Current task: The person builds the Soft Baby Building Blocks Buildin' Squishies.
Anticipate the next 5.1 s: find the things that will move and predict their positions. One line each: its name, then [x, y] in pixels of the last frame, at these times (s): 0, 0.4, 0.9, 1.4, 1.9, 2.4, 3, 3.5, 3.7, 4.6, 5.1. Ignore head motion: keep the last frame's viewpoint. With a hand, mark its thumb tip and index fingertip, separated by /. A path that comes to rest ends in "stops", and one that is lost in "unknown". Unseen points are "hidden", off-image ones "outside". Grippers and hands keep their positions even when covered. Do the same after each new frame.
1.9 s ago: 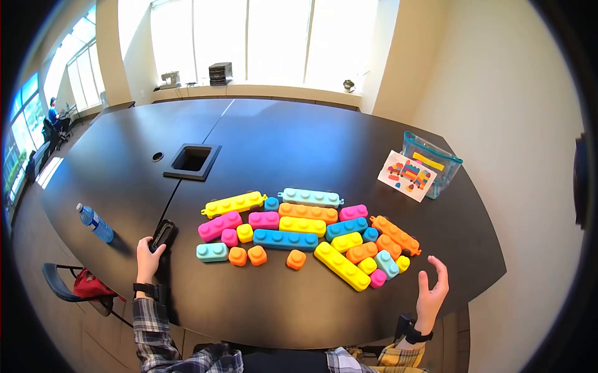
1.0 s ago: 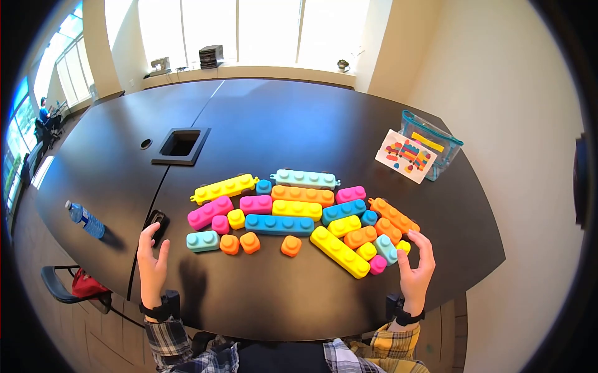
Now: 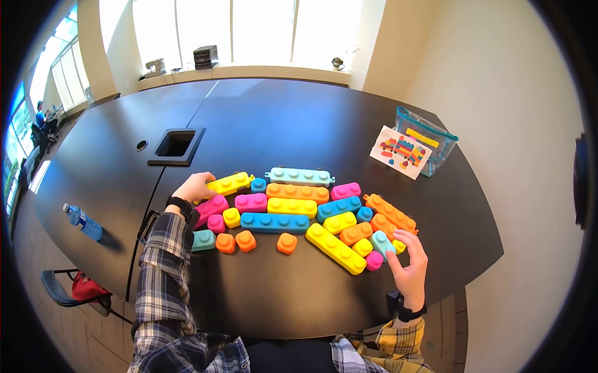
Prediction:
yellow wheeled base block: [224, 186] [216, 172] [291, 274] stops
pink one-stud block: [216, 223] [216, 223] [216, 223] [216, 223] [216, 223] [216, 223] [216, 223] [217, 223] [214, 220] [266, 269] [267, 269]
left hand: [216, 193]/[212, 179] [204, 187]/[200, 170] [268, 286]/[273, 261] [277, 287]/[281, 263] [270, 285]/[270, 259] [269, 282]/[269, 257] [268, 282]/[270, 258] [214, 224]/[213, 212] [213, 225]/[213, 213] [267, 274]/[269, 261] [267, 273]/[268, 260]
right hand: [386, 251]/[395, 235] [385, 256]/[393, 242] [339, 279]/[344, 259] [328, 284]/[326, 267] [329, 275]/[328, 262] stops

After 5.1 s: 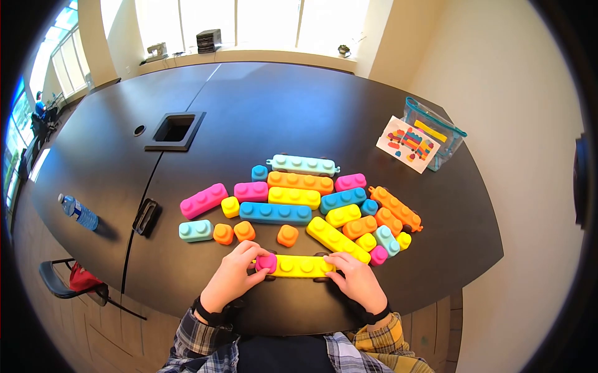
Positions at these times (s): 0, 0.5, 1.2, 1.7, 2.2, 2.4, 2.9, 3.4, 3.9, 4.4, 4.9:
pink three-stud block: [204, 200] [204, 200] [267, 235] [308, 259] [305, 265] stops
yellow one-stud block: [231, 207] [231, 207] [231, 207] [231, 207] [231, 207] [231, 207] [231, 207] [231, 207] [230, 207] [244, 212] [278, 262]
left hand: [266, 268]/[267, 254] [216, 216]/[211, 202] [250, 248]/[249, 220] [270, 274]/[271, 236] [266, 269]/[266, 252] [266, 269]/[266, 252] [264, 269]/[264, 252] [261, 270]/[262, 251] [233, 214]/[228, 194] [245, 222]/[242, 200] [277, 273]/[282, 247]
right hand: [328, 272]/[326, 258] [327, 272]/[326, 257] [322, 268]/[327, 237] [324, 271]/[323, 241] [318, 275]/[316, 253] [314, 274]/[314, 255] [313, 274]/[313, 256] [324, 272]/[326, 253] stops

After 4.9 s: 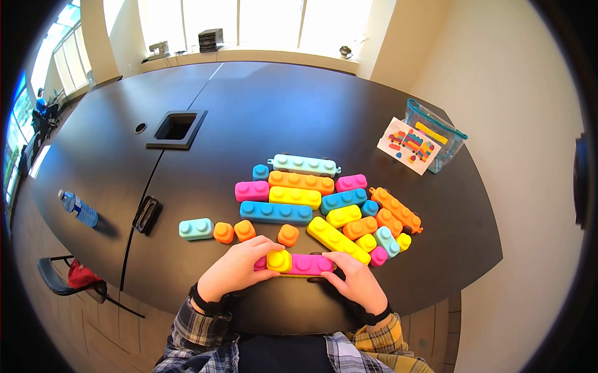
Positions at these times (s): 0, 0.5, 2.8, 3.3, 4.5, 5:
light blue two-stud block: [388, 241] [388, 241] [318, 262] stops
orange one-stud block: [223, 232] [223, 232] [223, 232] [223, 232] [224, 233] [298, 258]
left hand: [278, 272]/[282, 246] [280, 272]/[288, 248] [266, 270]/[267, 252] [266, 270]/[266, 253] [222, 241]/[224, 221] [297, 271]/[305, 242]

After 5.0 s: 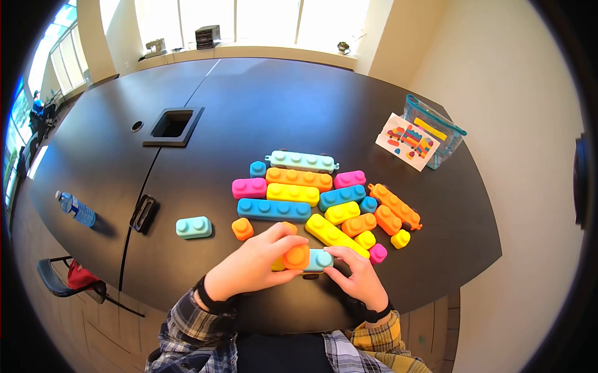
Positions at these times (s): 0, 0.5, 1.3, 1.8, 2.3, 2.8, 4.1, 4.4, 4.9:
yellow wheeled base block: [287, 273] [287, 273] [283, 274] [287, 275] [287, 275] [289, 273] [230, 214] [212, 185] [220, 188]
pink three-stud block: hidden hidden hidden hidden hidden hidden [236, 206] [215, 177] [224, 181]
yellow one-stud block: [278, 265] [281, 264] [275, 259] [277, 259] [277, 259] [274, 258] [202, 204] [193, 174] [204, 177]
light blue two-stud block: [316, 260] [316, 260] [318, 260] [319, 260] [319, 260] [311, 270] [242, 197] [220, 166] [230, 172]
orange one-stud block: [296, 256] [300, 258] [300, 257] [300, 258] [300, 258] [298, 257] [218, 187] [206, 155] [218, 161]
orange one-stud block: [242, 228] [242, 228] [243, 231] [254, 217] [334, 235] [325, 256] [245, 174] [223, 145] [236, 153]
left hand: [295, 269]/[304, 240] [300, 270]/[307, 242] [256, 229]/[250, 200] [254, 229]/[252, 204] [304, 260]/[311, 216] [271, 270]/[274, 244] [215, 219]/[204, 197] [200, 191]/[190, 174] [207, 194]/[198, 176]
right hand: [325, 268]/[327, 247] [324, 268]/[325, 248] [325, 267]/[326, 247] [324, 266]/[329, 240] [331, 251]/[342, 216] [324, 270]/[327, 243] [304, 253]/[310, 220] [301, 266]/[300, 244] [313, 256]/[310, 235]

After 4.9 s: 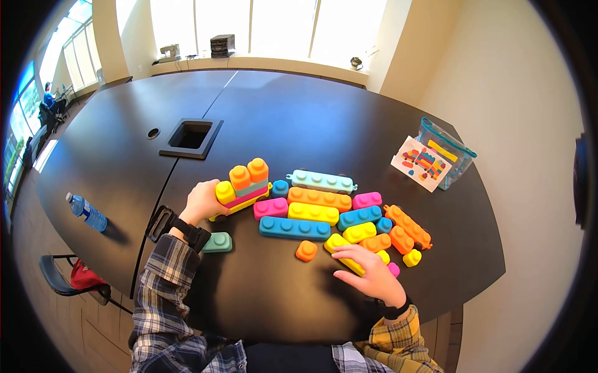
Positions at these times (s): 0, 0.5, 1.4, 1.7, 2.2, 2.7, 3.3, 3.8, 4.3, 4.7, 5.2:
light blue wheeled base block: [322, 182] [322, 182] [333, 202] [308, 272] [308, 279] [312, 280] stops
left hand: [228, 209]/[219, 190] [233, 211]/[221, 186] [262, 275]/[254, 247] [285, 289]/[281, 247] [286, 290]/[290, 268] [288, 290]/[291, 269] [289, 294]/[297, 268] stops
right hand: [335, 274]/[334, 255] [344, 191]/[346, 178] [351, 221]/[350, 195] [330, 284]/[325, 259] [330, 290]/[324, 269] [345, 286]/[343, 272] [397, 251]/[402, 237] [414, 236]/[418, 225] [398, 238]/[401, 226] [387, 230]/[389, 219] [343, 202]/[345, 194]

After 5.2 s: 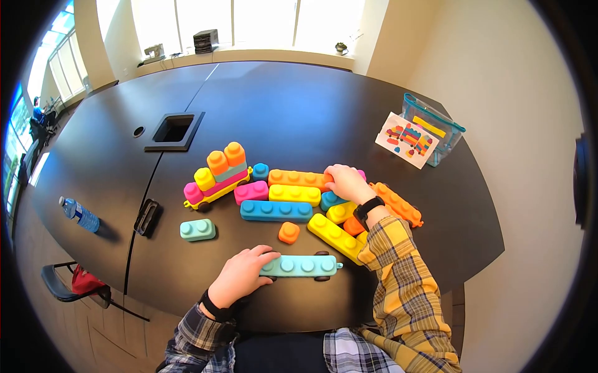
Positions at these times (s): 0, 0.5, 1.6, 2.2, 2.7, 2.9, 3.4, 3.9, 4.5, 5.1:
light blue wheeled base block: [298, 267] [297, 266] [298, 276] [298, 275] [298, 275] [298, 276] [298, 275] [298, 275] [289, 276] [289, 276]
orange four-stud block: [301, 180] [313, 163] [298, 264] [298, 264] [298, 264] [299, 264] [298, 263] [298, 263] [293, 264] [291, 264]
blue one-stud block: [369, 203] [369, 203] [369, 203] [369, 203] [369, 203] [369, 203] [369, 203] [320, 229] [262, 259] [260, 260]
left hand: [269, 280]/[278, 253] [270, 268]/[274, 237] [271, 268]/[272, 253] [269, 267]/[271, 251] [269, 267]/[271, 251] [269, 268]/[272, 252] [269, 268]/[271, 251] [269, 269]/[267, 234] [266, 269]/[262, 245] [263, 270]/[260, 248]
right hand: [326, 182]/[327, 174] [344, 183]/[346, 172] [330, 269]/[332, 255] [330, 268]/[332, 253] unknown

